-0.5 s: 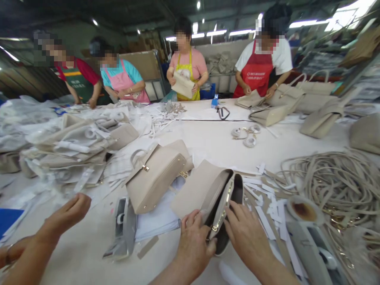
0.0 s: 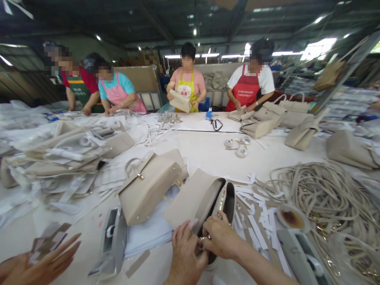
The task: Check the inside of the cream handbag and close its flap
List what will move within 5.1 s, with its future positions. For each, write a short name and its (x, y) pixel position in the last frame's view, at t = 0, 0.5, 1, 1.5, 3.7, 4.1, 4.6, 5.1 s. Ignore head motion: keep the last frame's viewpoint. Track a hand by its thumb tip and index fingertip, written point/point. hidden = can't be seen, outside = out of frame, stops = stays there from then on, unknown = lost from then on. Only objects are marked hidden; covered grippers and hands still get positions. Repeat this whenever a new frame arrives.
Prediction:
cream handbag: (205, 210) (204, 212) (214, 208) (223, 209) (219, 210) (217, 215) stops
coiled cream strap with gold clasps: (241, 151) (241, 151) (241, 151) (241, 151) (235, 165) (215, 219) (212, 224) hidden
left hand: (202, 248)/(202, 247) (207, 249)/(202, 243) (210, 249)/(209, 242) (206, 240)/(209, 241) (210, 227)/(211, 220) (210, 228)/(209, 213) (202, 231)/(207, 218) (213, 246)/(209, 227)
right hand: (204, 240)/(207, 241) (205, 245)/(210, 241) (215, 243)/(212, 243) (226, 230)/(227, 231) (234, 167)/(237, 168) (224, 210)/(216, 208) (223, 218)/(217, 222) unknown

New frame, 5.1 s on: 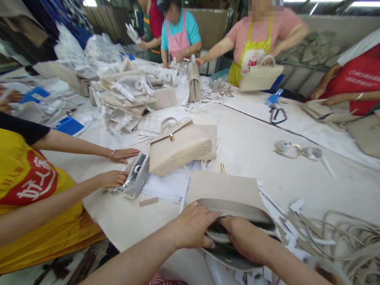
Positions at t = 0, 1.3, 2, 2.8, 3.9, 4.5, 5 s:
cream handbag: (230, 218) (232, 219) (231, 222) (232, 226) (235, 226) stops
left hand: (215, 246)/(218, 225) (247, 225)/(242, 224) (220, 227)/(216, 230) (212, 229)/(208, 233) (206, 229)/(206, 225) (218, 241)/(211, 234) (212, 235)/(209, 234)

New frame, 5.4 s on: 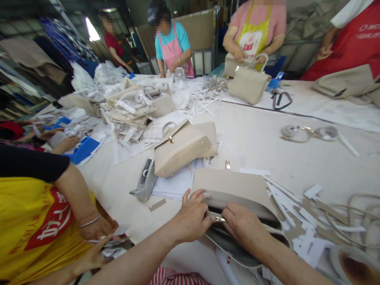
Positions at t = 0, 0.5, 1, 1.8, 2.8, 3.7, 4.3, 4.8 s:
cream handbag: (237, 214) (237, 214) (243, 217) (223, 206) (232, 211) (224, 203) (225, 205) (230, 205)
left hand: (215, 222)/(209, 223) (210, 228)/(207, 229) (210, 229)/(216, 220) (230, 260)/(228, 258) (256, 219)/(260, 219) (227, 228)/(221, 224) (246, 207)/(233, 207) (256, 214)/(246, 206)
right hand: (225, 219)/(226, 222) (225, 224)/(225, 228) (241, 215)/(244, 220) (246, 235)/(240, 227) (252, 237)/(250, 236) (241, 218)/(244, 226) stops

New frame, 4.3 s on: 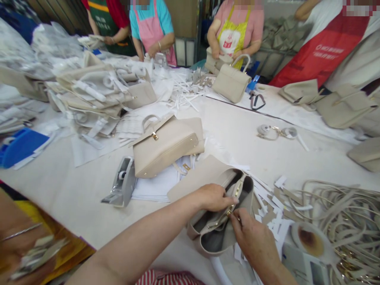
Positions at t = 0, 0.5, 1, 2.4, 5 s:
cream handbag: (217, 204) (220, 203) (219, 203) (224, 209) (217, 201)
left hand: (239, 206)/(224, 205) (245, 210)/(234, 202) (242, 195)/(229, 196) (212, 244)/(217, 238) unknown
right hand: (233, 216)/(235, 219) (233, 218)/(233, 221) (219, 227)/(217, 232) (252, 207)/(235, 200) (229, 199)/(225, 197)

